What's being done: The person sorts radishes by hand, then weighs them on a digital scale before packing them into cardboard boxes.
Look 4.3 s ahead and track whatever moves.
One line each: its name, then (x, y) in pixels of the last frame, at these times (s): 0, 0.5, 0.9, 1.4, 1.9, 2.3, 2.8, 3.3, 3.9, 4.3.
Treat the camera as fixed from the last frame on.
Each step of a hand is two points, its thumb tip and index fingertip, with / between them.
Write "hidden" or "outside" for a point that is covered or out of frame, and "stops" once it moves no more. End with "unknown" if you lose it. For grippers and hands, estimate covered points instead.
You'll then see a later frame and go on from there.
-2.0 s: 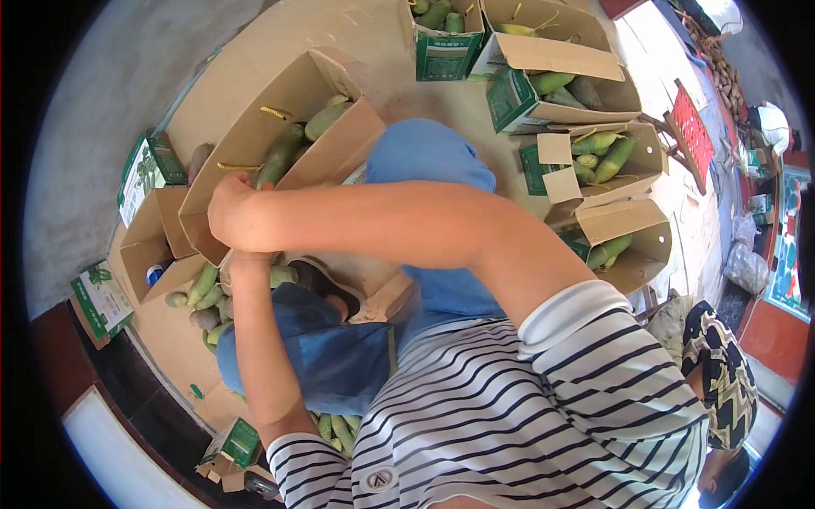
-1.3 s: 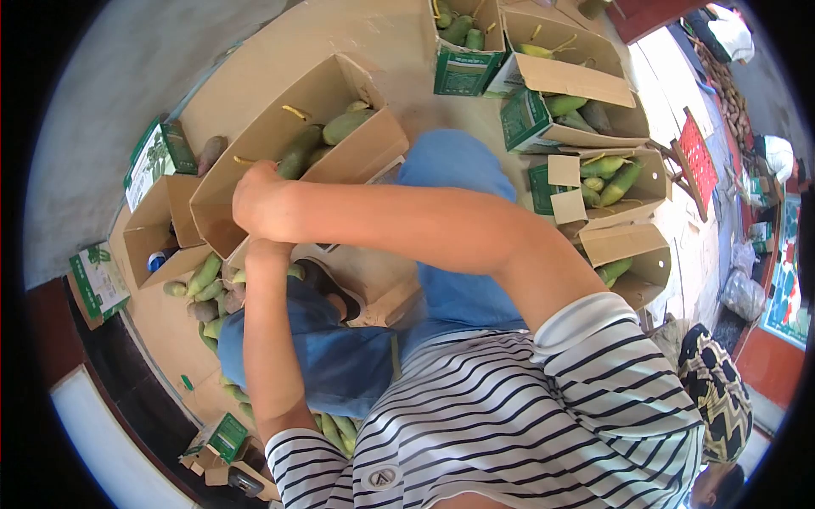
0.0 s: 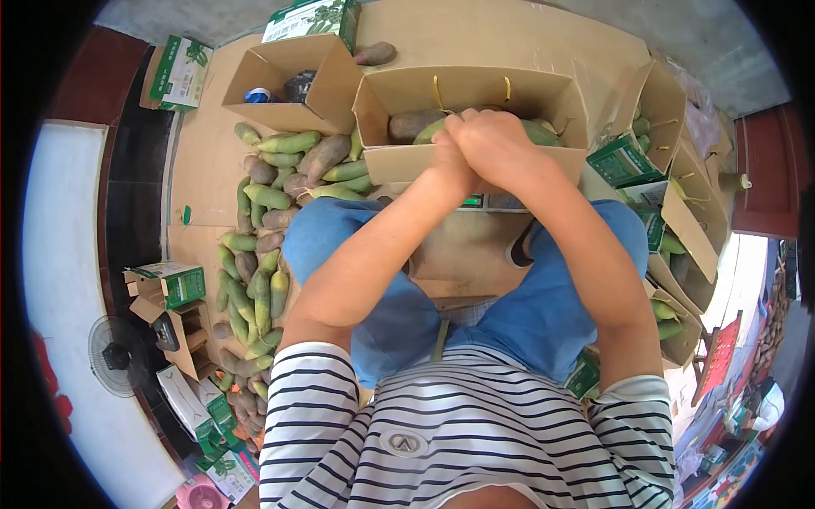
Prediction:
left hand: (478, 153)/(481, 136) (475, 160)/(479, 140) (480, 157)/(480, 148) (494, 160)/(488, 148) (491, 177)/(490, 149) (492, 175)/(494, 151) (484, 158)/(480, 144) (456, 80)/(442, 65) (448, 136)/(437, 116) (461, 146)/(447, 125)
right hand: (459, 136)/(465, 135) (538, 31)/outside (601, 502)/(635, 452) (496, 316)/(387, 82) (419, 128)/(403, 94) (494, 140)/(492, 128) (511, 166)/(509, 146) (512, 176)/(515, 166) (503, 180)/(508, 172) (503, 182)/(508, 171)

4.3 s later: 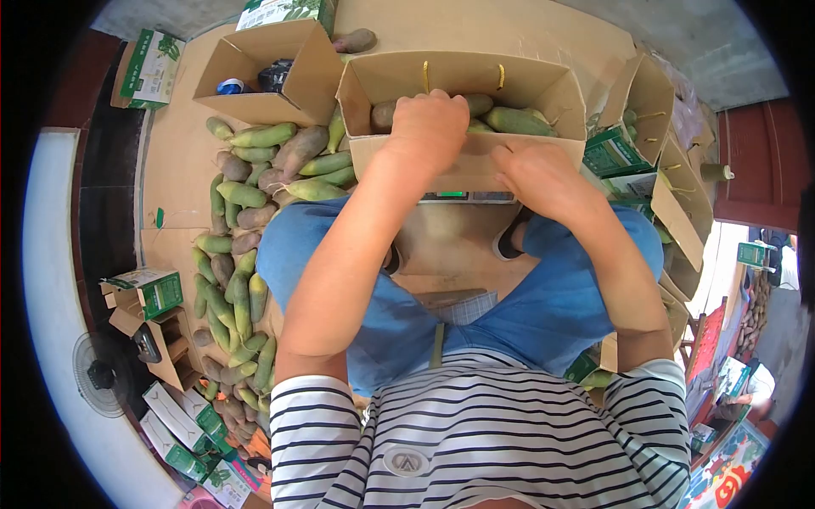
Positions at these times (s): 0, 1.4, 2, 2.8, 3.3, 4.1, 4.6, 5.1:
blue plastic water bottle: (233, 87) (233, 87) (233, 87) (233, 87) (233, 87) (248, 87) outside (625, 98)
left hand: (460, 138)/(445, 115) outside unknown
right hand: (504, 176)/(510, 165) (503, 94)/(506, 66) (490, 127)/(492, 98) (459, 170)/(447, 137) (447, 167)/(431, 138) (441, 159)/(420, 132) (448, 131)/(438, 76) (552, 188)/(604, 32)

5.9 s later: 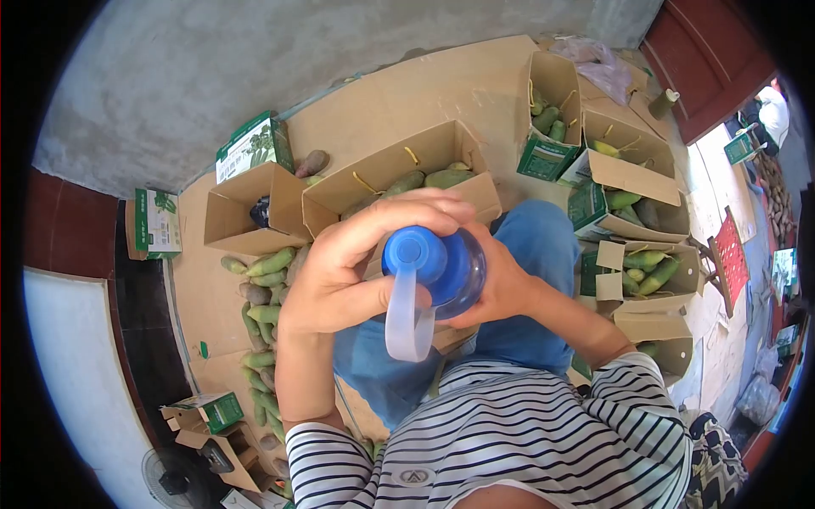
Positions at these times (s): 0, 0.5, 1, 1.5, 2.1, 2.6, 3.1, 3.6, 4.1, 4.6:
blue plastic water bottle: (439, 267) (441, 262) (446, 256) (447, 252) (450, 258) (439, 259) (407, 254) (419, 244) (413, 240) (448, 260)
left hand: (429, 311)/(450, 224) (446, 275)/(404, 201) (450, 281)/(417, 193) (444, 281)/(411, 219) (433, 289)/(404, 242) (415, 301)/(391, 238) (386, 274)/(337, 262) (362, 277)/(331, 246) (342, 412)/(261, 317) (344, 499)/(244, 411)
right hand: (442, 322)/(437, 212) (442, 306)/(455, 209) (446, 299)/(465, 205) (446, 294)/(470, 202) (449, 292)/(477, 205) (442, 290)/(467, 207) (423, 282)/(441, 203) (419, 282)/(434, 199) (416, 269)/(436, 168) (509, 153)/(393, 105)

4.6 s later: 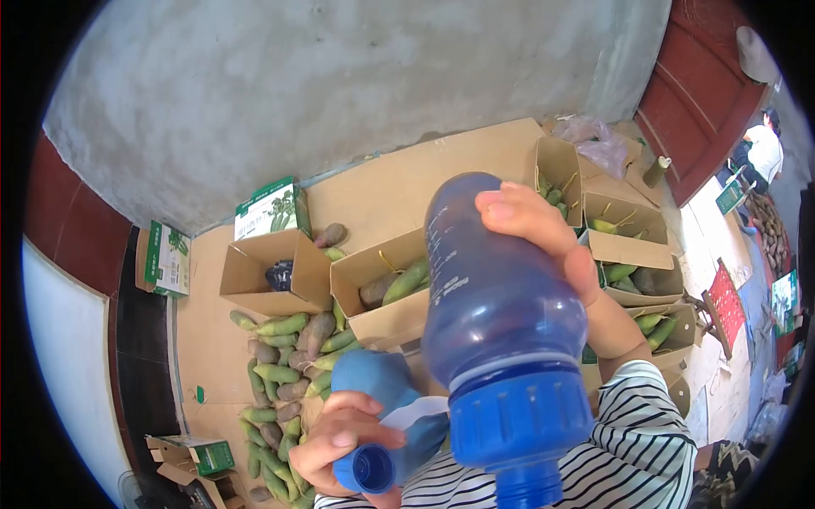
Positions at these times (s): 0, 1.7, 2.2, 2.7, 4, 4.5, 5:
blue plastic water bottle: (503, 324) (553, 438) (554, 417) (556, 396) (462, 311) (461, 323) (452, 321)
right hand: (550, 262)/(483, 228) (690, 281)/(523, 19) (682, 271)/(522, 19) (642, 279)/(544, 104) (468, 338)/(478, 268) (467, 358)/(471, 282) (464, 356)/(469, 278)

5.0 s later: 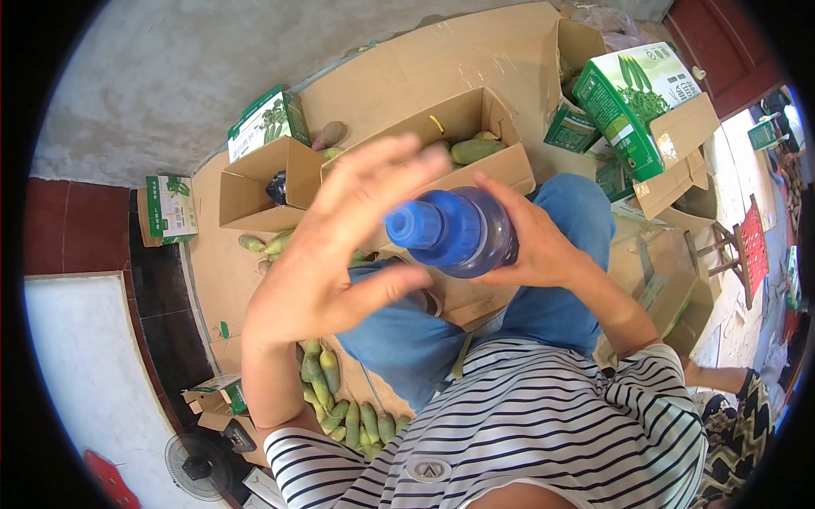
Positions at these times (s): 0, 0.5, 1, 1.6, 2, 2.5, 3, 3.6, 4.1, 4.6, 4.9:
blue plastic water bottle: (458, 232) (449, 235) (468, 280) (453, 279) (442, 277) (291, 164) (224, 163) (248, 189) (257, 205) stops
empty green and white cardboard box: (644, 117) (644, 117) (644, 117) (644, 117) (644, 117) (637, 109) (617, 79) (552, 43) (515, 41) (462, 42) (414, 51)
left hand: (440, 289)/(426, 195) (446, 272)/(422, 193) (399, 310)/(422, 263) (402, 323)/(413, 232) (429, 295)/(407, 225) (196, 143)/(207, 129) (186, 151)/(186, 145) (222, 182)/(221, 179) (238, 202)/(238, 202) (244, 198)/(236, 201) (283, 224)/(276, 217)
right hand: (475, 277)/(479, 173) (477, 278)/(475, 176) (492, 318)/(447, 224) (483, 313)/(440, 212) (485, 309)/(446, 205) (663, 106)/(690, 94) (660, 74)/(660, 70) (599, 27)/(597, 26) (556, 14)/(559, 16) (472, 4)/(479, 4) (400, 2)/(403, 4)

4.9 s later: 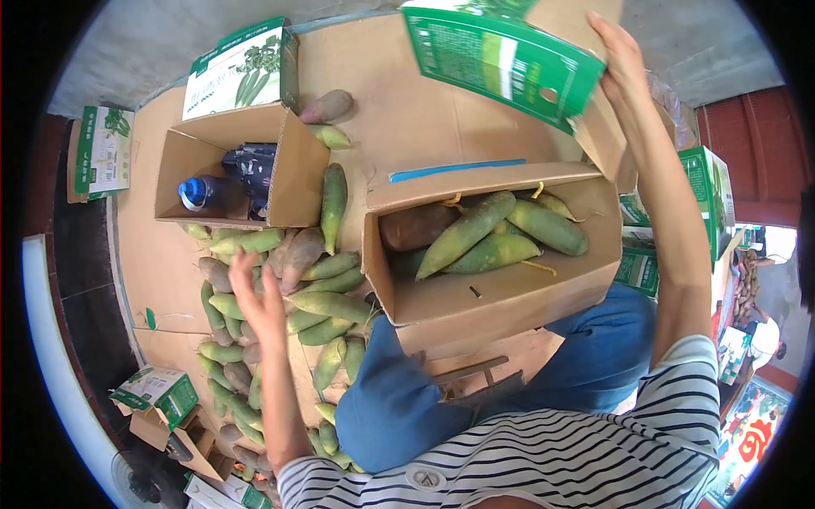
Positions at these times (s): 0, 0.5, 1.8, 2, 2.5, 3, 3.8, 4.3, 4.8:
empty green and white cardboard box: (516, 57) (424, 56) (424, 56) (424, 56) (424, 56) (420, 59) (432, 52) (392, 64) (396, 71)
empty green and white cardboard box: (704, 204) (704, 204) (723, 162) (682, 92) (578, 78) (548, 74) (548, 74) (548, 74) (511, 63)
left hand: (263, 268)/(252, 254) (303, 369)/(293, 354) (566, 362)/(575, 343) (566, 366)/(578, 347) (558, 373)/(579, 345) (542, 338)/(554, 304) (530, 342)/(537, 301) (538, 364)/(545, 327) (542, 382)/(548, 346)
right hand: (595, 15)/(584, 15) (572, 68)/(566, 62) (737, 199)/(733, 190) (713, 127)/(707, 120) (570, 93)/(577, 95) (466, 68)/(477, 73) (424, 52)/(426, 48) (417, 37)/(424, 19) (493, 78)/(496, 74)

